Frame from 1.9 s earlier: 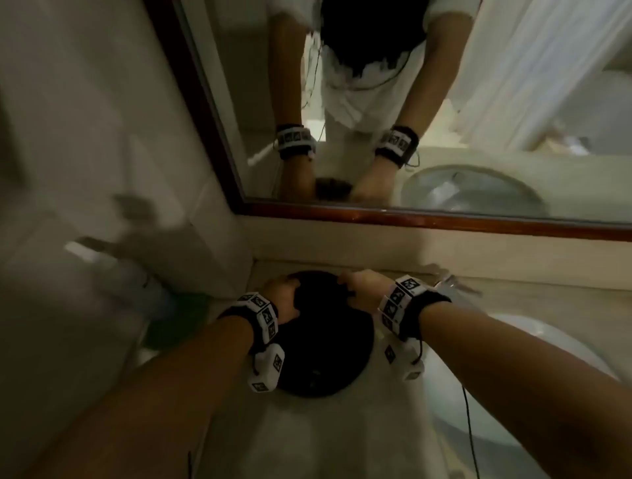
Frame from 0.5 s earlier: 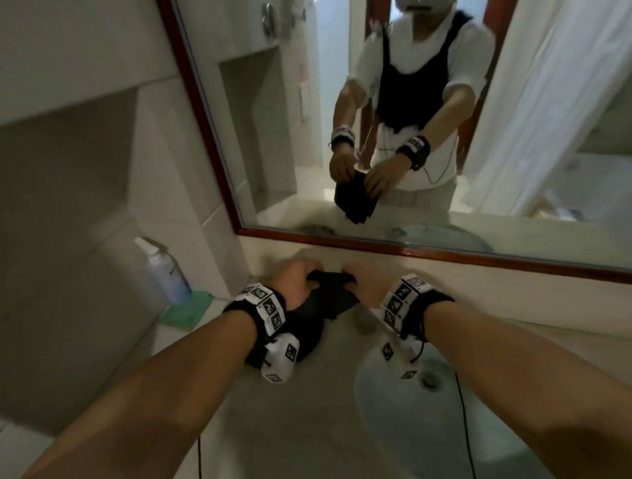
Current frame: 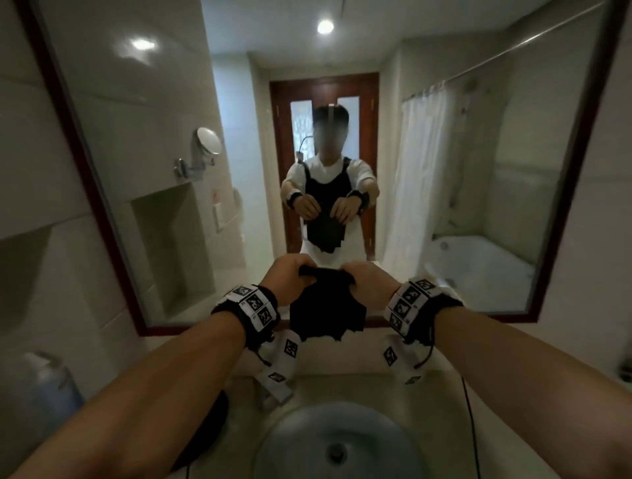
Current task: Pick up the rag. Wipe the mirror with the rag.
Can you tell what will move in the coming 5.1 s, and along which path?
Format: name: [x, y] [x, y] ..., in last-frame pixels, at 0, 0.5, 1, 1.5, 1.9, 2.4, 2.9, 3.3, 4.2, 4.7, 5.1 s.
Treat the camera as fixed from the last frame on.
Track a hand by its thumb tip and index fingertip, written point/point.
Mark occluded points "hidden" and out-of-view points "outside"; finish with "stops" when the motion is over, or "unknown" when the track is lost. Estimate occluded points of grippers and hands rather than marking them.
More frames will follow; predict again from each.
black rag: [326, 304] [386, 220] [382, 165] [431, 138] [482, 131] [474, 124] [469, 128] [469, 131] [551, 92] [531, 57] [507, 124]
left hand: [311, 278]/[314, 278] [373, 194]/[370, 192] [365, 140]/[365, 141] [416, 115]/[413, 113] [468, 106]/[463, 109] [455, 104]/[453, 100] [406, 132]/[410, 100] [417, 133]/[410, 98] [428, 112]/[431, 71] stops
right hand: [346, 282]/[346, 286] [412, 187]/[406, 188] [408, 135]/[401, 140] [452, 113]/[449, 98] [491, 119]/[506, 82] [464, 140]/[460, 118] [451, 144]/[450, 112] [448, 149]/[449, 116] [522, 107]/[538, 70] [502, 78]/[512, 37] [485, 151]/[474, 122]

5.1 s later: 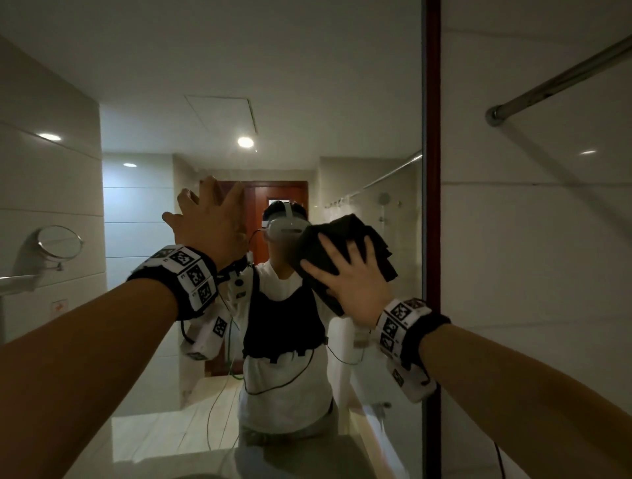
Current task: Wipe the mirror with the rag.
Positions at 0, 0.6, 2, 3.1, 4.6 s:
black rag: [345, 259] [329, 166] [316, 147] [377, 124] [328, 178]
left hand: [247, 240]/[236, 190] [242, 239]/[237, 190] [243, 214]/[241, 172] [247, 212]/[244, 173] [250, 232]/[255, 197]
right hand: [326, 290]/[303, 255] [305, 188]/[294, 149] [294, 167]/[280, 131] [344, 135]/[346, 99] [305, 199]/[295, 159]

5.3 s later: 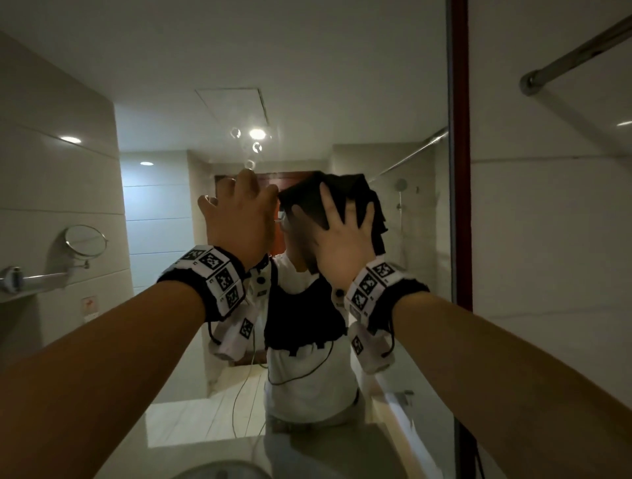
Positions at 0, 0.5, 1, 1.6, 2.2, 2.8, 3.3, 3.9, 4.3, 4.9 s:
black rag: [333, 217] [336, 250] [418, 218] [417, 234] [365, 220] [395, 311] [404, 214] [381, 328] [367, 264] [356, 299]
left hand: [272, 223]/[271, 194] [273, 247]/[272, 193] [278, 255]/[272, 200] [276, 253]/[272, 199] [273, 247]/[271, 197] [275, 308]/[281, 257] [268, 308]/[280, 255] [266, 305]/[278, 256] [263, 312]/[278, 254] [267, 309]/[278, 254]
right hand: [307, 241]/[297, 202] [315, 274]/[304, 234] [390, 234]/[393, 194] [386, 247]/[389, 209] [339, 243]/[331, 205] [374, 338]/[370, 295] [375, 233]/[376, 194] [361, 353]/[349, 316] [343, 286]/[335, 247] [329, 322]/[325, 282]

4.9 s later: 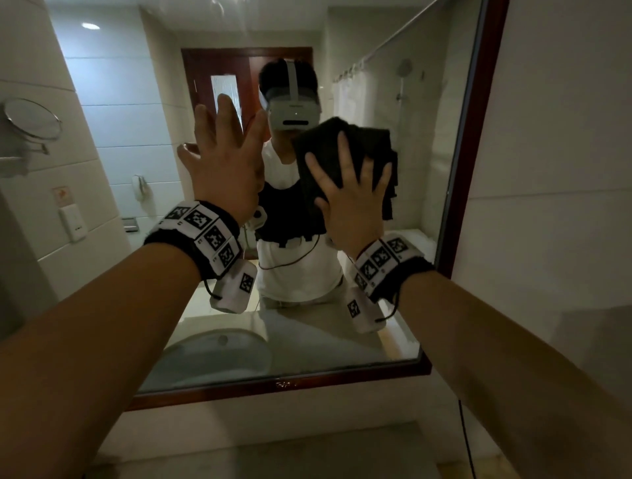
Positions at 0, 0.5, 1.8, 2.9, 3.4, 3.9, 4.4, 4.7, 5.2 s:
black rag: [347, 174] [360, 210] [399, 262] [350, 235] [350, 233] [343, 249] [406, 240] [410, 265] [402, 280]
left hand: [248, 182]/[257, 114] [248, 186]/[256, 115] [274, 267]/[267, 209] [272, 268]/[265, 208] [271, 268]/[265, 208] [275, 269]/[270, 210] [274, 268]/[267, 208] [274, 266]/[266, 210] [281, 298]/[272, 247]
right hand: [317, 199]/[313, 154] [337, 232]/[333, 193] [378, 281]/[380, 250] [328, 255]/[325, 221] [347, 241]/[336, 223] [327, 268]/[332, 239] [385, 254]/[398, 229] [389, 278]/[404, 255] [382, 292]/[398, 272]

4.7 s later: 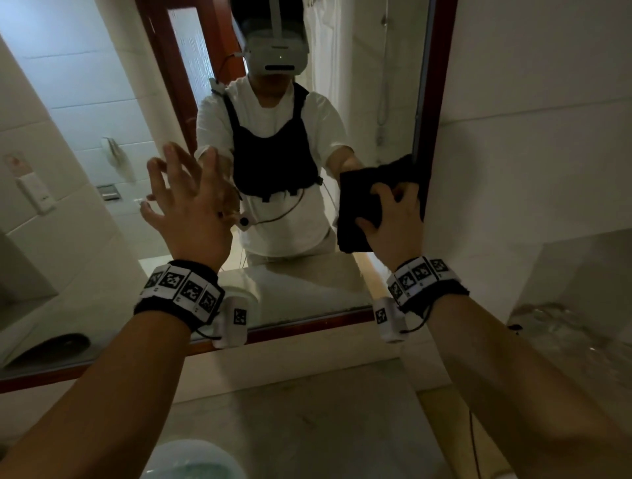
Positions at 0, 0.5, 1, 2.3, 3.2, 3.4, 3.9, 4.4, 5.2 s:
black rag: [380, 205] [373, 222] [346, 228] [364, 222] [370, 277] [364, 247] [370, 249] [373, 277] [366, 261]
left hand: [230, 218]/[207, 153] [246, 251]/[224, 196] [244, 251]/[222, 200] [246, 251]/[224, 200] [250, 270]/[232, 227] [252, 271]/[233, 227] [253, 268]/[233, 227] [253, 271]/[235, 229] [263, 283]/[243, 252]
right hand: [359, 221]/[373, 194] [353, 236]/[368, 214] [327, 247]/[337, 223] [355, 228]/[361, 207] [363, 285]/[368, 269] [356, 253]/[363, 235] [363, 256]/[370, 239] [366, 295]/[376, 272] [365, 272]/[372, 250]

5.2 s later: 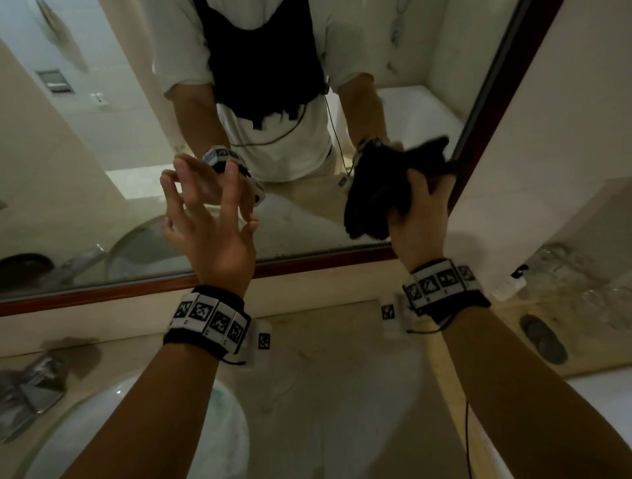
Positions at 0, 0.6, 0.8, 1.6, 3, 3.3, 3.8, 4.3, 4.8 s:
black rag: [395, 189] [393, 213] [364, 223] [386, 120] [380, 202] [365, 207] [375, 213] [383, 221] [329, 229]
left hand: [257, 211]/[227, 166] [256, 211]/[227, 167] [256, 211]/[227, 168] [244, 233]/[226, 170] [388, 223]/[391, 193] [372, 231]/[378, 201] [377, 245]/[384, 211] [391, 239]/[406, 213] [333, 242]/[334, 220]
right hand: [391, 204]/[404, 174] [387, 230]/[397, 204] [350, 242]/[358, 217] [384, 135]/[399, 91] [427, 205]/[428, 156] [431, 202]/[424, 156] [444, 207]/[426, 160] [429, 208]/[424, 162] [372, 237]/[391, 179]

